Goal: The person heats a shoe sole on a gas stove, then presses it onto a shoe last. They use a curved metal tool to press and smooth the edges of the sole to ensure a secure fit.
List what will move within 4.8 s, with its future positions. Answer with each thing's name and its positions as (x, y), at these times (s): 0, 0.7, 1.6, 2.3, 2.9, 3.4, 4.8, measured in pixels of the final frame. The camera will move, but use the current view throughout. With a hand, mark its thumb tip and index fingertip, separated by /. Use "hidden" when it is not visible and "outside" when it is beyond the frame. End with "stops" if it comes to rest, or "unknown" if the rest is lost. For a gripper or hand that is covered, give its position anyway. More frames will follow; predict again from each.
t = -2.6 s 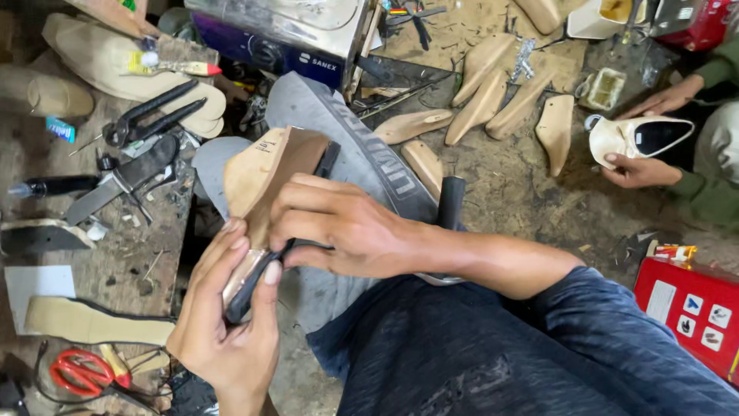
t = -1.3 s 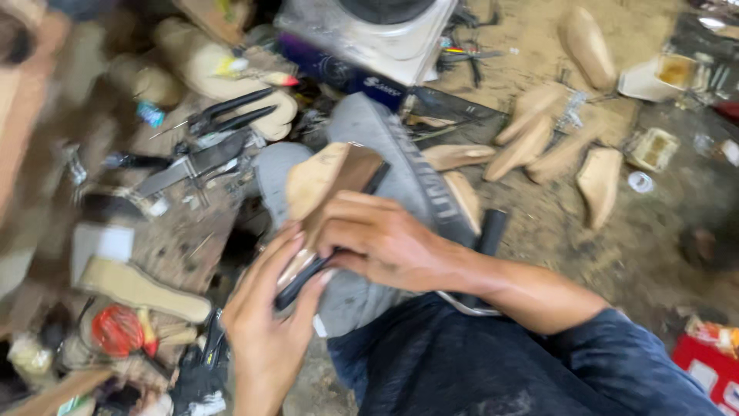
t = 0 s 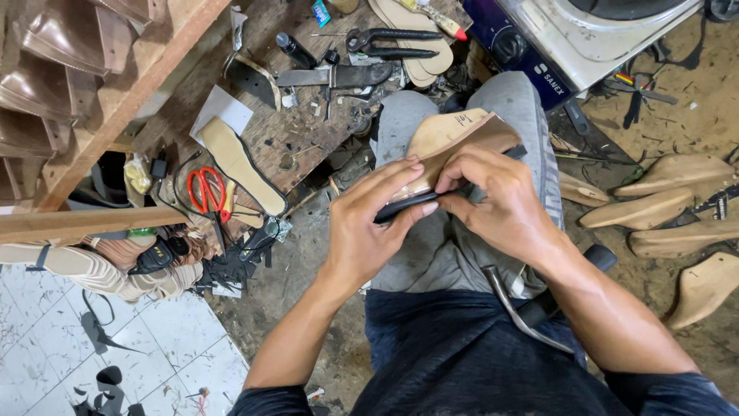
bronze shoe with black sole on wooden last: (448, 162) (440, 161) (436, 157) (424, 169) (424, 161) (433, 169) (436, 160)
left hand: (432, 206)/(419, 168) (412, 204)/(392, 164) (425, 194)/(408, 160) (439, 193)/(429, 148) (450, 174)/(438, 141) (465, 179)/(455, 129) (472, 162)/(466, 126)
right hand: (443, 201)/(446, 183) (430, 199)/(438, 180) (440, 192)/(444, 176) (469, 182)/(466, 166) (467, 174)/(464, 154) (497, 169)/(490, 147) (490, 158)/(478, 123)

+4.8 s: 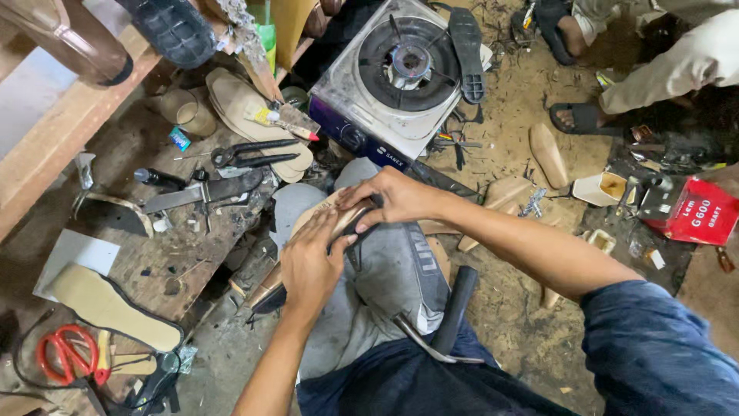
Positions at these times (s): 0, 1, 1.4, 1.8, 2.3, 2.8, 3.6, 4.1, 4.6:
bronze shoe with black sole on wooden last: (318, 245) (336, 254) (331, 260) (341, 245) (337, 249) (315, 254) (314, 255) (305, 258) (327, 254)
left hand: (347, 238)/(333, 211) (343, 276)/(330, 233) (334, 285)/(321, 241) (343, 269)/(326, 234) (329, 277)/(316, 238) (318, 281)/(300, 250) (316, 280)/(297, 251) (306, 278)/(289, 250) (250, 280)/(251, 267)
right hand: (360, 232)/(342, 206) (357, 271)/(333, 232) (351, 278)/(329, 237) (369, 263)/(354, 226) (363, 257)/(342, 224) (340, 269)/(311, 242) (344, 270)/(323, 237) (325, 273)/(306, 242) (354, 207)/(347, 200)

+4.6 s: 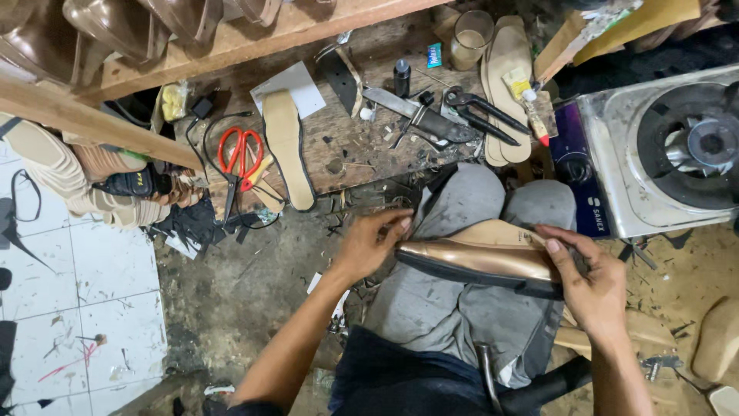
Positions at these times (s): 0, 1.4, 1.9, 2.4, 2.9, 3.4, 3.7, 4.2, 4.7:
bronze shoe with black sole on wooden last: (485, 258) (515, 274) (502, 281) (498, 283) (493, 291) (411, 278) (379, 263) (358, 270) (347, 272)
left hand: (407, 222)/(410, 210) (454, 260)/(445, 222) (447, 286)/(407, 249) (437, 283)/(401, 253) (431, 282)/(392, 252) (367, 287)/(316, 267) (340, 276)/(292, 251) (316, 280)/(272, 257) (304, 284)/(253, 258)
right hand: (550, 243)/(546, 230) (538, 308)/(562, 263) (521, 295)/(596, 281) (535, 294)/(582, 276) (528, 300)/(581, 284) (443, 281)/(489, 251) (411, 275)/(460, 244) (393, 298)/(438, 264) (375, 310)/(412, 275)

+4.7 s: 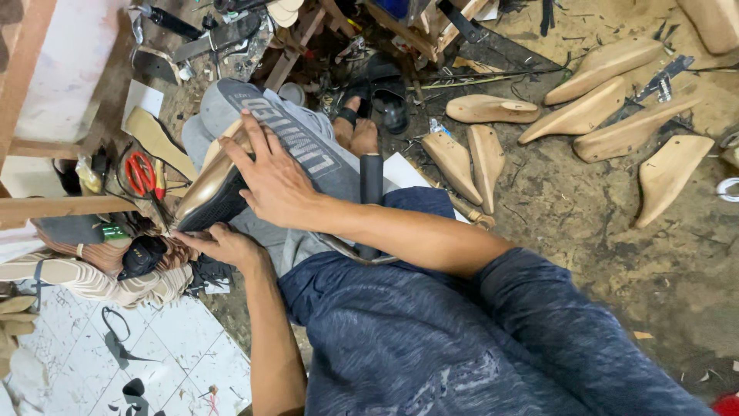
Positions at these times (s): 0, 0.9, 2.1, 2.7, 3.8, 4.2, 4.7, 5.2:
bronze shoe with black sole on wooden last: (217, 183) (236, 153) (302, 94) (295, 99) (286, 91) (290, 85) (286, 79) (281, 83)
left hand: (213, 220)/(161, 225) (263, 169)/(213, 138) (348, 139)/(323, 98) (345, 142)/(315, 103) (254, 127)/(213, 102) (300, 109)/(279, 72) (298, 97)/(288, 64) (291, 102)/(279, 66)
right hand: (249, 193)/(224, 136) (272, 148)/(261, 84) (342, 81)/(353, 6) (339, 88)/(333, 10) (332, 98)/(332, 32) (316, 101)/(295, 51) (304, 91)/(289, 53) (300, 90)/(283, 55)

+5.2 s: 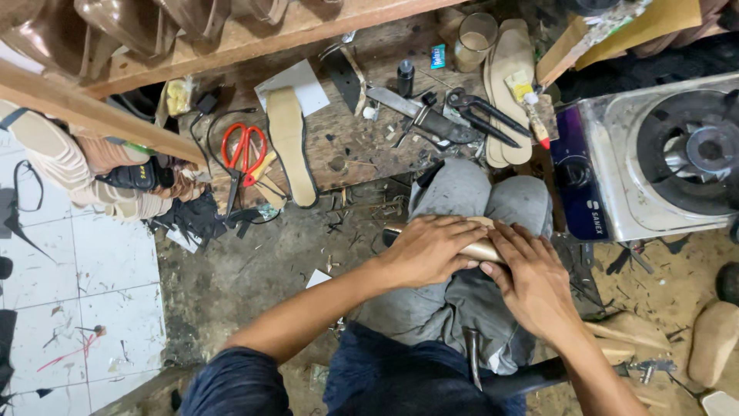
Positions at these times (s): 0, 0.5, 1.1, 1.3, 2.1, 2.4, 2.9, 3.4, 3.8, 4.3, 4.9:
bronze shoe with black sole on wooden last: (471, 243) (467, 245) (464, 257) (467, 260) (458, 257) (491, 259) (495, 263) (496, 260) (499, 262) (488, 261) (498, 226)
small black bottle: (405, 79) (405, 79) hidden hidden (407, 82) (493, 194) outside outside hidden hidden hidden
left hand: (470, 268)/(483, 231) (461, 268)/(469, 233) (382, 198)/(386, 187) (400, 157)/(403, 139) (413, 75)/(406, 55) (476, 201)/(480, 173) (486, 294)/(497, 241) (485, 287)/(496, 242) (485, 284)/(498, 241) (460, 285)/(486, 236) (478, 252)/(503, 208)
right hand: (484, 265)/(492, 225) (473, 267)/(482, 228) (485, 284)/(498, 240) (489, 286)/(502, 243) (469, 283)/(491, 240) (490, 273)/(539, 223) outside outside outside (601, 284)/(603, 266) (499, 266)/(518, 219)

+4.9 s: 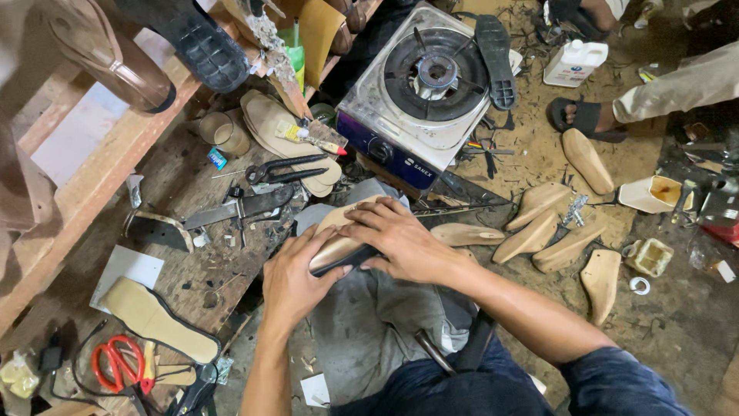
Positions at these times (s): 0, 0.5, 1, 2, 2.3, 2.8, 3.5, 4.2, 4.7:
bronze shoe with black sole on wooden last: (341, 243) (342, 242) (342, 242) (344, 239) (340, 244) (335, 247) (321, 256) (377, 296) (377, 298)
left hand: (348, 271)/(333, 226) (351, 269)/(336, 224) (352, 266)/(335, 222) (357, 263)/(334, 227) (322, 280)/(304, 242) (314, 280)/(298, 253) (306, 252)/(280, 232) (367, 281)/(355, 264) (369, 290)/(361, 273)
right hand: (368, 268)/(344, 228) (361, 261)/(344, 224) (360, 262)/(343, 224) (365, 257)/(344, 224) (376, 258)/(347, 216) (374, 261)/(345, 218) (366, 273)/(356, 240) (364, 264)/(361, 246) (372, 284)/(370, 248)

